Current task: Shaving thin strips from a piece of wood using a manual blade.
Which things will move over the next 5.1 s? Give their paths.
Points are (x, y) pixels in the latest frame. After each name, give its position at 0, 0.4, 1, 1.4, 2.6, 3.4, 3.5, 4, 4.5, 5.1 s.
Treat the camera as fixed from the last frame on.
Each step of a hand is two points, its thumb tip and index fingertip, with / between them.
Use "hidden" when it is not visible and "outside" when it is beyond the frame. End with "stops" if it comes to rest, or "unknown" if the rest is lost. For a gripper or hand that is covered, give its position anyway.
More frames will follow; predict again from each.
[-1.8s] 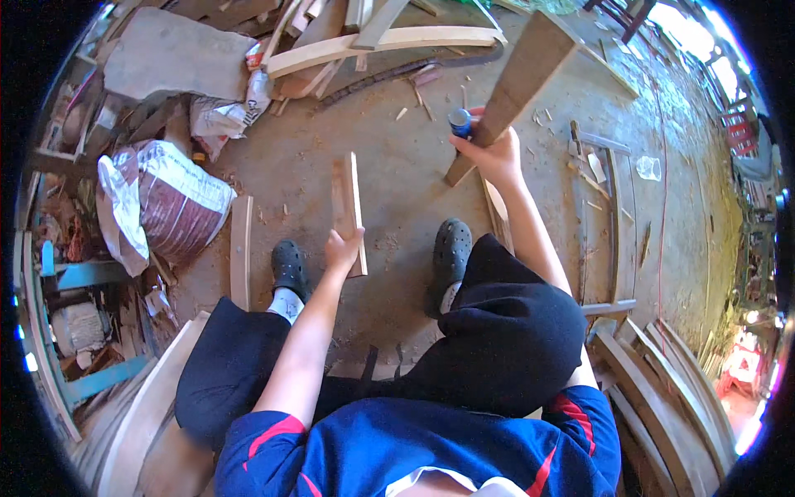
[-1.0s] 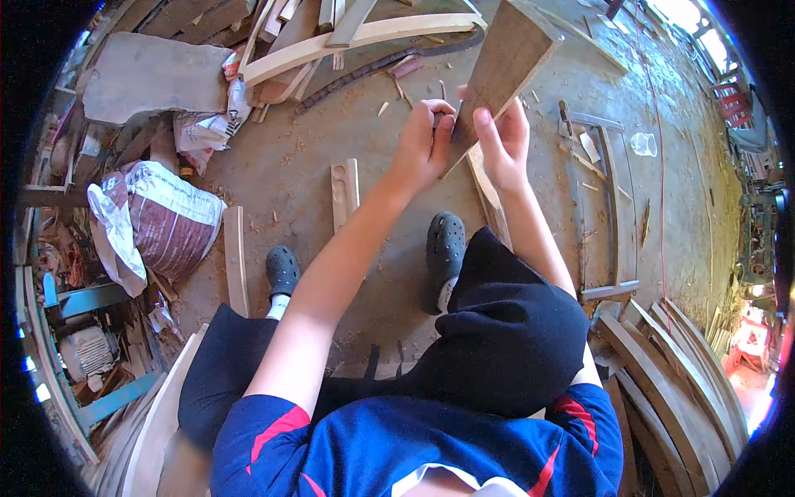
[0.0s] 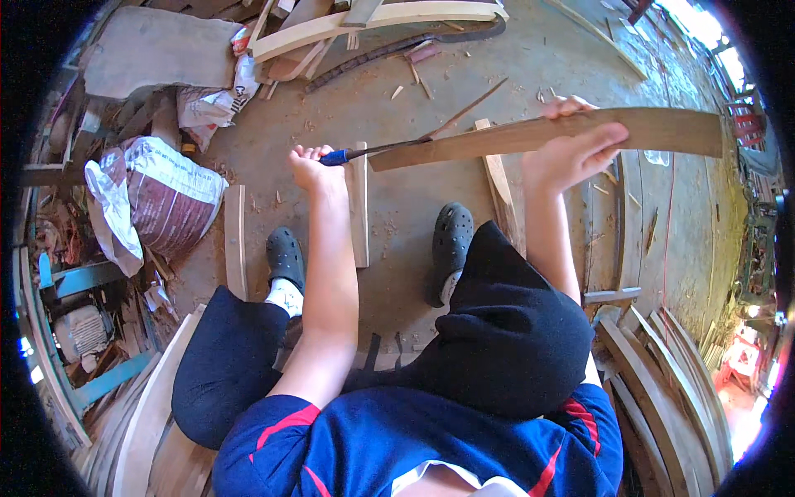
long curved wooden plank: (547, 134) (621, 167) (523, 107) (529, 101) (491, 85) (471, 85) (476, 86) (486, 87) (457, 93) (511, 108)
blue-handled chisel: (345, 155) (297, 204) (368, 145) (418, 141) (428, 146) (426, 154) (424, 147) (434, 147) (422, 144) (448, 131)
left hand: (294, 149)/(299, 150) (251, 198)/(256, 203) (367, 130)/(339, 115) (435, 131)/(415, 124) (428, 153)/(429, 119) (419, 164)/(424, 134) (421, 160)/(425, 130) (427, 159)/(433, 128) (423, 155)/(423, 119) (363, 155)/(375, 129)
right hand: (622, 131)/(589, 112) (717, 235)/(695, 187) (508, 122)/(485, 110) (507, 120)/(483, 109) (477, 111)/(447, 98) (465, 101)/(433, 86) (465, 103)/(434, 87) (479, 108)/(444, 87) (430, 163)/(424, 120) (439, 151)/(443, 124)

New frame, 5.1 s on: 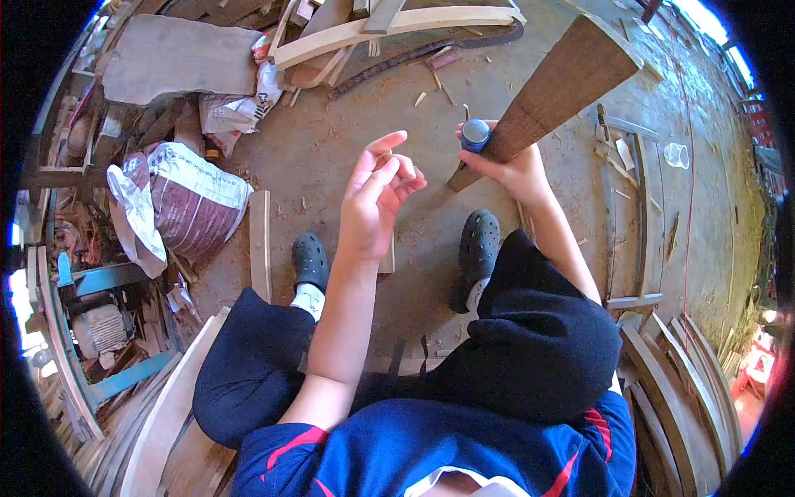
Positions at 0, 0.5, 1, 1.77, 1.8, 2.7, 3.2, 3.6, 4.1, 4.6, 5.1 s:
long curved wooden plank: (534, 114) (534, 112) (515, 132) (516, 126) (516, 126) (509, 123) (512, 124) (531, 118) (538, 109) stops
blue-handled chisel: (473, 138) (474, 135) (454, 160) (454, 163) (454, 163) (450, 162) (453, 155) (471, 136) (483, 119) stops
left hand: (392, 163)/(402, 137) (413, 198)/(411, 167) (463, 171)/(454, 138) (466, 171)/(460, 141) (466, 172)/(459, 141) (461, 170)/(454, 142) (465, 162)/(455, 133) (419, 173)/(395, 150) (399, 257)/(363, 238) stops
right hand: (465, 158)/(468, 132) (465, 156)/(472, 121) (456, 178)/(456, 147) (452, 188)/(448, 148) (452, 188)/(448, 148) (451, 186)/(447, 150) (451, 180)/(450, 145) (459, 152)/(464, 129) (466, 127)/(473, 117) (464, 136)/(468, 120) (464, 134)/(468, 117)

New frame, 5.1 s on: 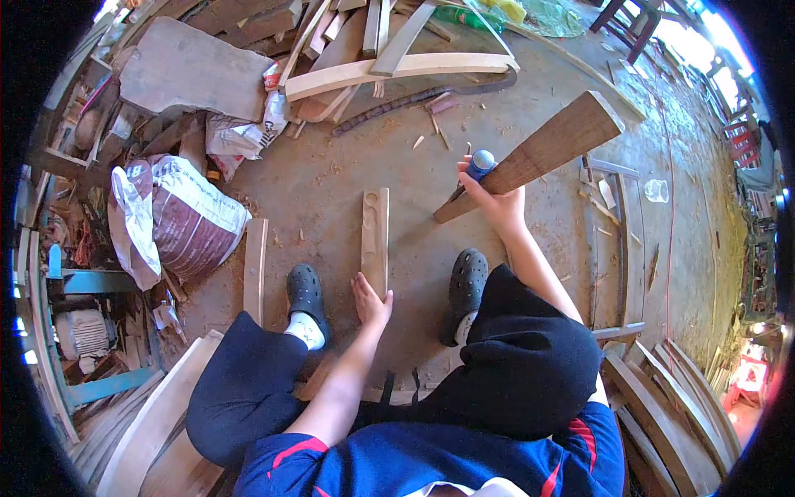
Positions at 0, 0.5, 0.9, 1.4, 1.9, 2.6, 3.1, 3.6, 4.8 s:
long curved wooden plank: (529, 160) (530, 161) (527, 165) (525, 163) (521, 164) (520, 162) (523, 166) (507, 130) (514, 135)
blue-handled chisel: (477, 169) (479, 169) (477, 173) (475, 172) (471, 176) (467, 176) (471, 178) (471, 144) (474, 153)
short pale wooden block with round dents: (375, 241) (375, 241) (375, 241) (375, 241) (375, 241) (382, 230) (389, 183) (504, 195) (480, 191)
left hand: (389, 293)/(357, 273) (378, 279)/(361, 268) (360, 223)/(360, 210) (364, 237)/(363, 250) (371, 280)/(355, 277) (389, 274)/(378, 275) (390, 258)/(384, 253) (385, 323)/(431, 299) (401, 370)/(438, 321)
right hand: (463, 178)/(467, 162) (466, 180)/(469, 164) (465, 180)/(467, 165) (461, 184)/(465, 165) (456, 187)/(460, 172) (454, 191)/(457, 171) (458, 189)/(461, 171) (461, 161)/(468, 152) (466, 165)/(474, 155)

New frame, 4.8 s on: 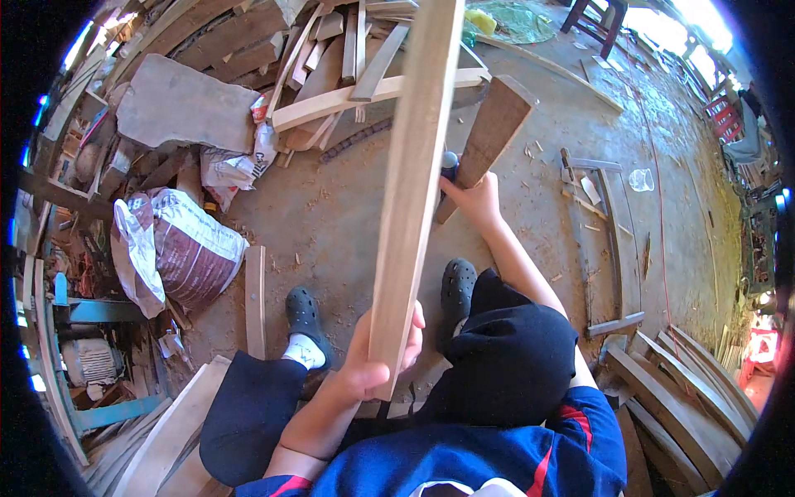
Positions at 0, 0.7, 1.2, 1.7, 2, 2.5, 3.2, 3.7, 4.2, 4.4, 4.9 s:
long curved wooden plank: (484, 144) (481, 141) (491, 139) (503, 150) (494, 156) (476, 148) (504, 152) (514, 141) (462, 141) (485, 134) (505, 140)
blue-handled chisel: (448, 166) (446, 171) (448, 168) (453, 183) (446, 191) (441, 186) (453, 178) (468, 160) (437, 164) (457, 165) (465, 162)
short pale wooden block with round dents: (414, 193) (410, 209) (378, 186) (358, 264) (365, 250) (365, 250) (354, 258) (351, 261) (343, 166) (411, 212) (415, 202)
left hand: (383, 365)/(418, 321) (373, 333)/(417, 317) (367, 305)/(391, 288) (374, 311)/(345, 304) (425, 224)/(414, 193) (435, 193)/(442, 172) (387, 200)/(368, 192) (363, 295)/(333, 287) (359, 253)/(334, 230) (400, 267)/(366, 242) (406, 266)/(370, 239)
right hand: (441, 178)/(449, 168) (436, 181)/(445, 165) (439, 180)/(450, 167) (446, 196)/(449, 167) (445, 205)/(448, 171) (440, 200)/(449, 171) (442, 189)/(454, 164) (454, 166)/(467, 164) (431, 176)/(439, 161) (440, 169)/(450, 154) (449, 167)/(463, 164)

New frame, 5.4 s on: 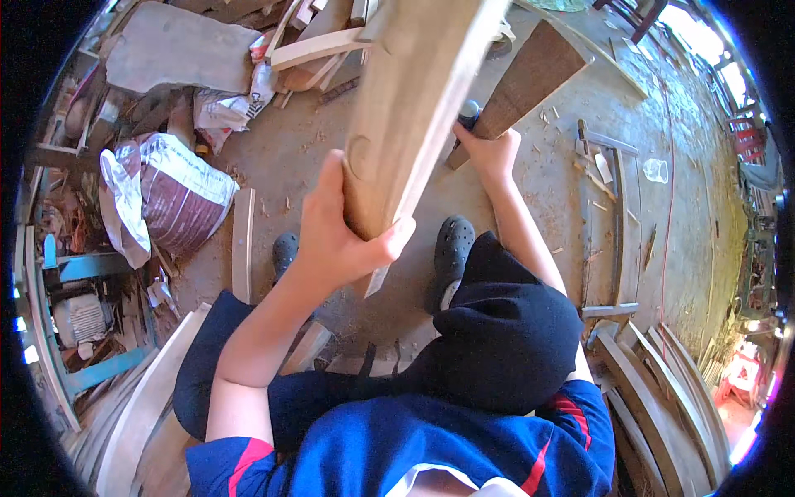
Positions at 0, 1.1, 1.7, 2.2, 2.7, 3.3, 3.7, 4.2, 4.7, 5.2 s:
long curved wooden plank: (514, 97) (535, 97) (511, 91) (522, 92) (544, 108) (538, 111) (527, 104) (535, 109) (529, 108) (503, 90)
blue-handled chisel: (468, 116) (481, 115) (466, 115) (472, 127) (478, 122) (468, 129) (444, 142) (419, 136) (461, 122) (452, 122)
short pale wooden block with round dents: (405, 118) (414, 139) (410, 110) (427, 161) (382, 164) (368, 192) stops
left hand: (405, 223)/(360, 187) (407, 219)/(370, 183) (412, 212)/(373, 185) (419, 220)/(378, 194) (388, 223)/(362, 210) (443, 163)/(434, 136) (454, 145)/(443, 130) (414, 131)/(397, 112) (477, 131)/(460, 105) (462, 133)/(448, 107)
right hand: (453, 124)/(468, 118) (465, 123)/(485, 124) (454, 124)/(471, 119) (457, 127)/(469, 116) (471, 131)/(482, 117) (464, 139)/(471, 124) (467, 146)/(469, 129) (469, 143)/(475, 128) (463, 148)/(468, 132) (450, 150)/(458, 133)

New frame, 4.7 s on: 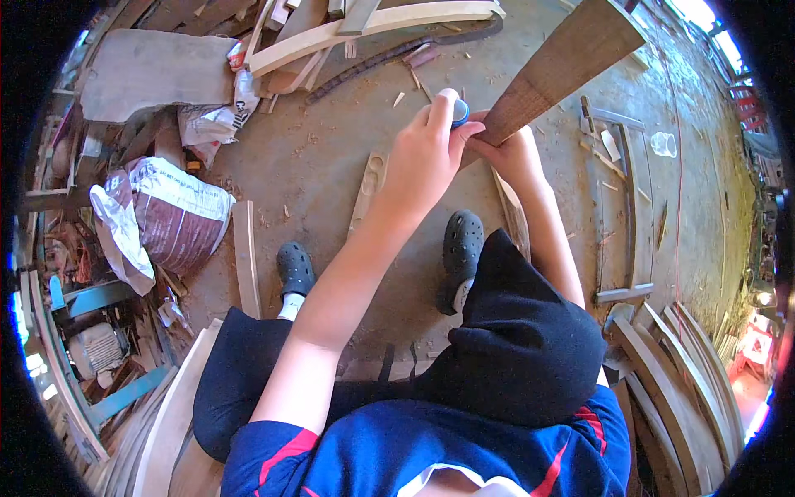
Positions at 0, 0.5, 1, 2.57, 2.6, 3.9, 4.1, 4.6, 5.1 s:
long curved wooden plank: (532, 92) (501, 74) (510, 89) (499, 71) (503, 73) (501, 69) (497, 68) (495, 66) (516, 75)
short pale wooden block with round dents: (365, 201) (365, 201) (365, 201) (411, 164) (403, 169) (393, 151) (348, 110) (406, 170) (363, 219)
left hand: (477, 124)/(455, 97) (460, 126)/(442, 99) (430, 139)/(413, 106) (397, 222)/(357, 182) (400, 223)/(364, 191) (396, 215)/(353, 193) (401, 216)/(359, 182) (408, 221)/(366, 199) (379, 244)/(347, 234)
right hand: (463, 142)/(467, 123) (449, 145)/(456, 125) (445, 142)/(457, 130) (440, 124)/(455, 119) (440, 123)/(456, 118) (438, 126)/(453, 118) (439, 126)/(455, 117) (438, 127)/(451, 116) (446, 130)/(459, 118)

